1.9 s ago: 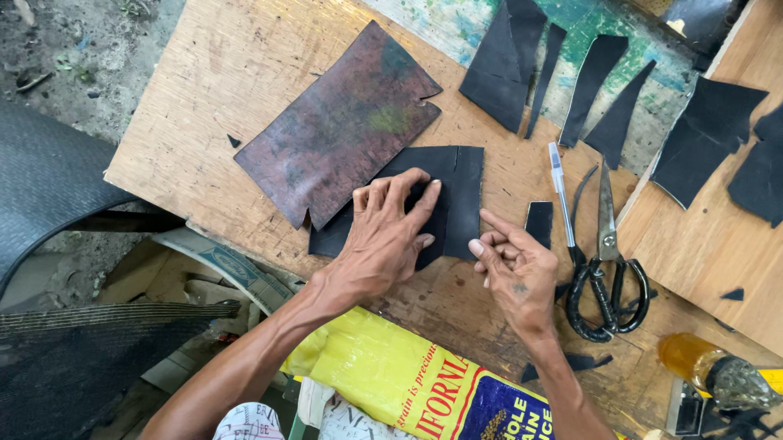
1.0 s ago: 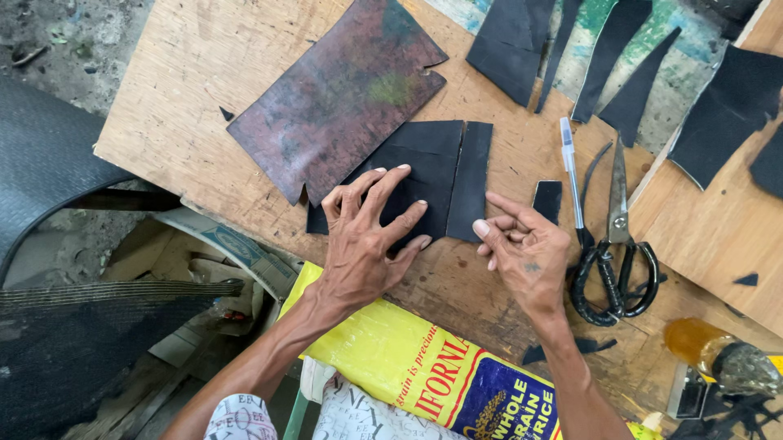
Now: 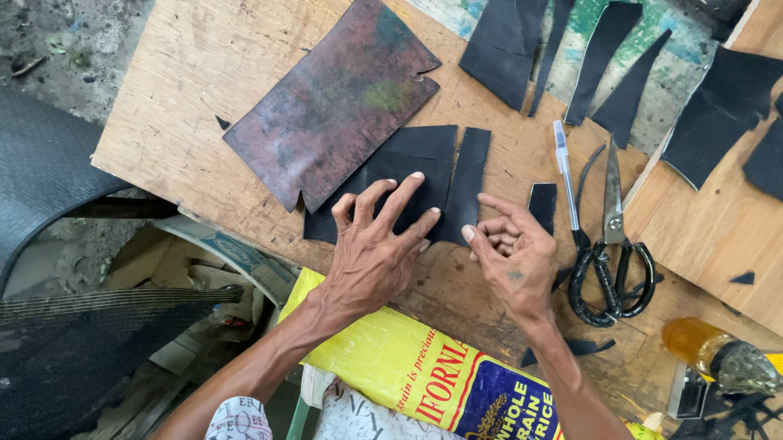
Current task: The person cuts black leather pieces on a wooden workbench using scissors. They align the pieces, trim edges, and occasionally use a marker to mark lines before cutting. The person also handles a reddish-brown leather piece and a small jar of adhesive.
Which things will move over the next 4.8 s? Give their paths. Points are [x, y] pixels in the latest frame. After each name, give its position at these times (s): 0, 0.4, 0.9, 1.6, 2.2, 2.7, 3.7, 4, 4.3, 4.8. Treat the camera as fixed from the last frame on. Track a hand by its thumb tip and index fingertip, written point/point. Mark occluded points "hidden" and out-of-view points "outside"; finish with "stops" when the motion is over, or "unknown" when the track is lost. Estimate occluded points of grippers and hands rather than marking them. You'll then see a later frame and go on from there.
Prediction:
large black leather patchwork panel: [384, 185] [385, 185] [384, 188] [383, 183] [392, 188] [398, 187] [408, 191] stops
reddish-brown leather piece: [333, 105] [333, 105] [333, 105] [333, 105] [336, 84] [339, 86] [342, 88] [352, 75] stops
left hand: [419, 248]/[435, 216] [421, 246]/[437, 216] [426, 245]/[439, 195] [429, 216]/[439, 175] [450, 147]/[492, 87] [447, 159]/[497, 94] [460, 144]/[490, 91] [463, 143]/[493, 87] [463, 138]/[490, 86] [440, 173]/[446, 146]
right hand: [469, 231]/[483, 195] [457, 230]/[481, 194] [463, 200]/[479, 176] [469, 180]/[499, 141] [479, 170]/[485, 140] [471, 164]/[485, 132] [481, 153]/[493, 118] [490, 141]/[498, 113] [488, 141]/[499, 115] [478, 176]/[507, 115]

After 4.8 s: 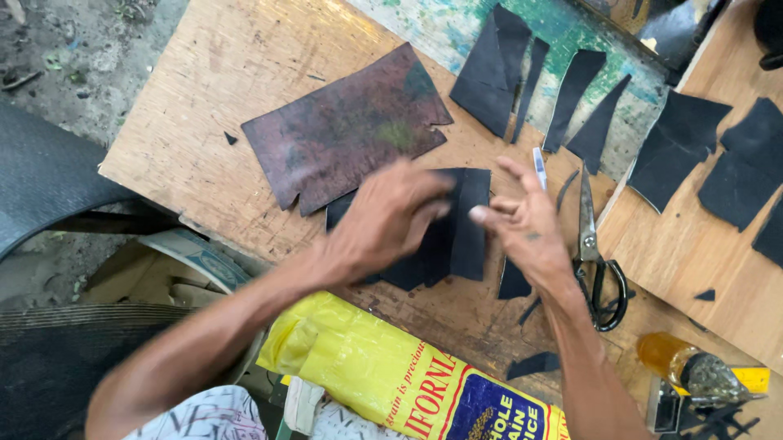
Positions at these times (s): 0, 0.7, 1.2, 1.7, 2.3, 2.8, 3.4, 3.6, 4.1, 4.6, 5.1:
large black leather patchwork panel: [410, 229] [412, 232] [449, 235] [456, 233] [444, 234] [445, 234] [483, 227] stops
rectangular black leather strip: [470, 225] [476, 239] [510, 259] [514, 261] [505, 263] [502, 262] [531, 247] stops
small glass jar of amber adhesive: [674, 362] [674, 362] [674, 362] [674, 362] [674, 362] [674, 362] [674, 362] [691, 366] [602, 345] [532, 339] [534, 302]
round dark crusty jar lid: [711, 379] [711, 379] [711, 379] [711, 379] [711, 379] [711, 379] [711, 379] [717, 380] [631, 353] [484, 323] [467, 298]
left hand: [441, 209]/[448, 185] [420, 316]/[416, 291] [462, 273]/[450, 242] [477, 263]/[449, 227] [474, 265]/[458, 244] [453, 280]/[456, 273] [471, 365]/[470, 339] [504, 350]/[507, 327] [643, 421]/[652, 321] [510, 343]/[514, 307] [432, 276]/[415, 238]
right hand: [473, 213]/[497, 159] [459, 234]/[493, 187] [501, 256]/[515, 208] [497, 263]/[509, 221] [485, 261]/[499, 229] [486, 279]/[495, 229] [758, 400]/outside [667, 378]/[742, 363] [576, 366]/[679, 295] [529, 358]/[592, 303] [550, 362]/[575, 326]

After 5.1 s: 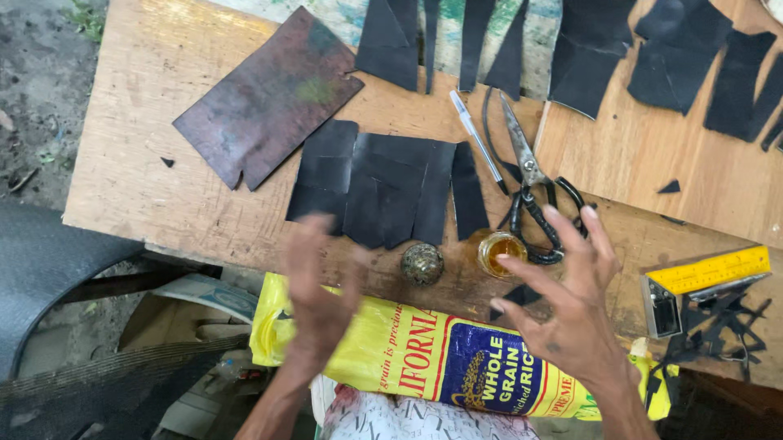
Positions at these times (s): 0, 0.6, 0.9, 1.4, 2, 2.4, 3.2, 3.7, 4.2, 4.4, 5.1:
large black leather patchwork panel: [373, 186] [381, 190] [379, 187] [372, 188] [351, 190] [346, 183] [356, 175] [336, 176] [356, 159] [357, 154] [366, 157]
rectangular black leather strip: [434, 193] [438, 199] [442, 193] [432, 183] [418, 175] [416, 166] [446, 150] [431, 157] hidden hidden hidden
short tapered black leather strip: [469, 192] [469, 192] [469, 192] [469, 192] [469, 192] [469, 192] [469, 192] [469, 192] [431, 137] [425, 124] [425, 118]
left hand: [363, 254]/[329, 220] [347, 198]/[328, 180] [337, 198]/[340, 189] [336, 205]/[341, 181] [323, 210]/[321, 180] [314, 207]/[311, 182] [320, 211]/[320, 180] [239, 212]/[281, 173] [362, 184]/[363, 157] [362, 181]/[362, 152] [390, 187]/[391, 161]
right hand: [497, 308]/[506, 265] [539, 298]/[514, 282] [564, 296]/[543, 270] [528, 291]/[492, 265] [538, 318]/[507, 279] [538, 312]/[509, 293] [463, 208]/[541, 122] [447, 195]/[483, 120] [431, 200]/[509, 115] [413, 217]/[465, 144] [411, 218]/[441, 140]

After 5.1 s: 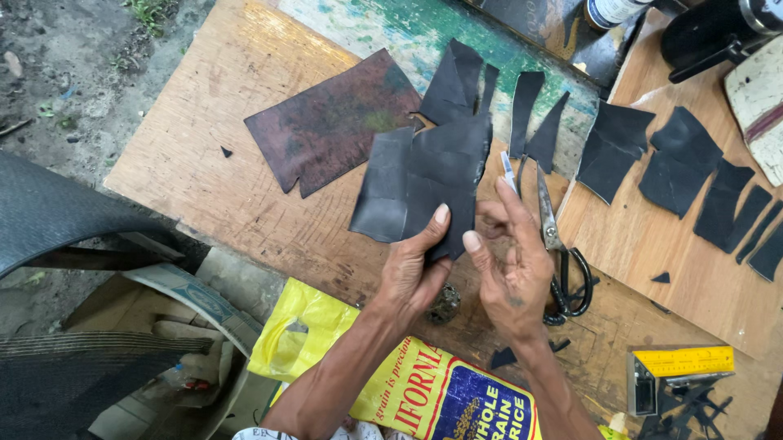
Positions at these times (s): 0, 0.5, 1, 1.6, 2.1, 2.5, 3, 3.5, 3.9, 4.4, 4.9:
large black leather patchwork panel: [420, 186] [412, 180] [404, 178] [419, 188] [420, 187] [430, 196] [423, 187] [409, 183] [404, 179] [414, 186] [440, 190]
short tapered black leather strip: [481, 165] hidden hidden [489, 166] [498, 176] [504, 184] hidden hidden hidden hidden hidden
left hand: [441, 214]/[437, 194] [439, 208]/[433, 191] [430, 203]/[424, 188] [440, 217]/[432, 193] [441, 218]/[434, 193] [451, 229]/[443, 203] [442, 221]/[436, 194] [435, 211]/[425, 187] [428, 213]/[420, 190] [433, 222]/[422, 195] [462, 229]/[455, 199]
right hand: [467, 240]/[508, 181] [467, 252]/[478, 206] [469, 272]/[470, 248] [512, 230]/[525, 166] [490, 242]/[492, 188] [512, 200]/[521, 149] [521, 228]/[526, 177] [468, 273]/[468, 222] [567, 329]/[547, 301] [550, 353]/[525, 324] [575, 290]/[587, 267]

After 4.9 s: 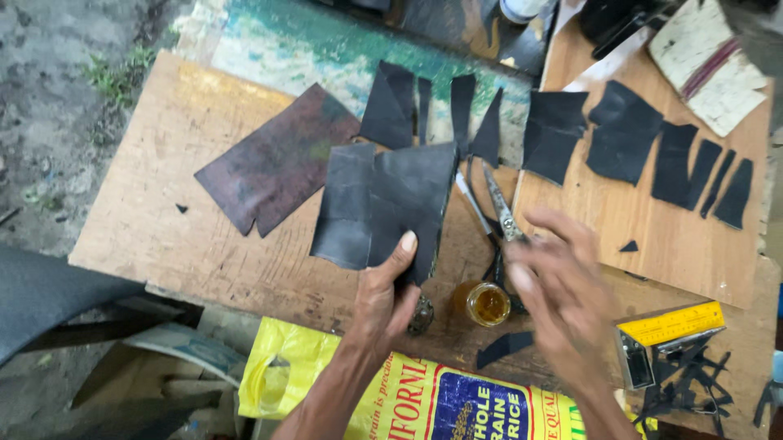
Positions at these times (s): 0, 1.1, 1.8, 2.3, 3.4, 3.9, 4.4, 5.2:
large black leather patchwork panel: [384, 208] [406, 215] [409, 217] [337, 208] [190, 226] [182, 39] [210, 60] [210, 60]
short tapered black leather strip: hidden [467, 203] [473, 203] [450, 226] [433, 213] [388, 97] [322, 55] [322, 55]
small glass jar of amber adhesive: [482, 303] [482, 303] [482, 303] [482, 303] [482, 303] [482, 303] [482, 303] [478, 283]
left hand: [409, 240]/[403, 213] [421, 246]/[415, 224] [419, 249]/[418, 230] [363, 243]/[352, 214] [236, 243]/[240, 241] [235, 59]/[213, 49] [232, 132]/[216, 120] [335, 270]/[348, 233]
right hand: [513, 278]/[513, 254] [488, 221]/[476, 190] [494, 205]/[499, 158] [459, 208]/[489, 141] [438, 210]/[455, 151] [389, 90]/[415, 34] [423, 101]/[429, 59] [471, 313]/[499, 245]

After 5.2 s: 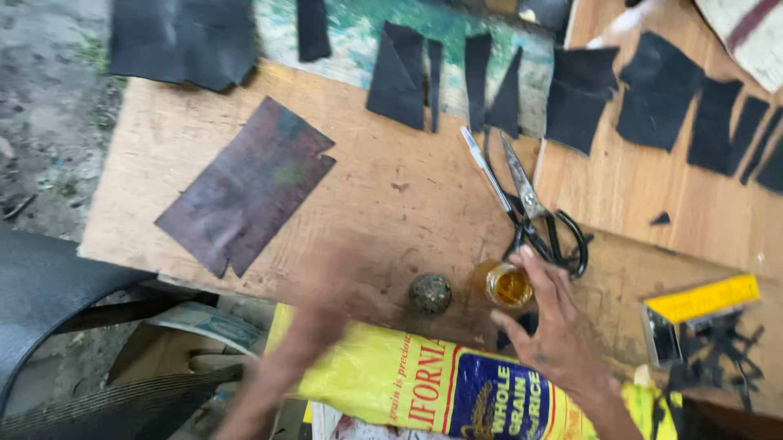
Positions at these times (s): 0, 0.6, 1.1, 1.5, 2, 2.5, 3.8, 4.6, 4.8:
small glass jar of amber adhesive: [503, 284] [513, 269] [508, 268] [509, 268] [504, 259] [508, 257] [486, 251] stops
round dark crusty jar lid: [429, 293] [513, 263] [512, 264] [513, 264] [509, 255] [514, 255] [497, 252] stops
black leather trapezoid piece: [398, 77] [398, 77] [398, 77] [398, 77] [398, 77] [398, 77] [408, 99] [379, 99] [392, 114]
thin black leather sliver: [434, 84] [434, 84] [434, 84] [434, 84] [434, 84] [434, 84] [442, 104] [464, 117] [453, 113]
left hand: [348, 271]/[359, 234] [505, 288]/[523, 243] [507, 290]/[509, 236] [502, 286]/[512, 238] [513, 280]/[508, 236] [518, 285]/[510, 239] [407, 108]/[383, 79] [397, 136]/[391, 103] [416, 154]/[404, 113]
right hand: [496, 317]/[528, 247] [492, 286]/[562, 224] [505, 296]/[519, 246] [522, 282]/[524, 238] [529, 272]/[528, 266] [542, 301]/[557, 271] [458, 104]/[471, 65] [473, 108]/[474, 100] [464, 141]/[463, 105]

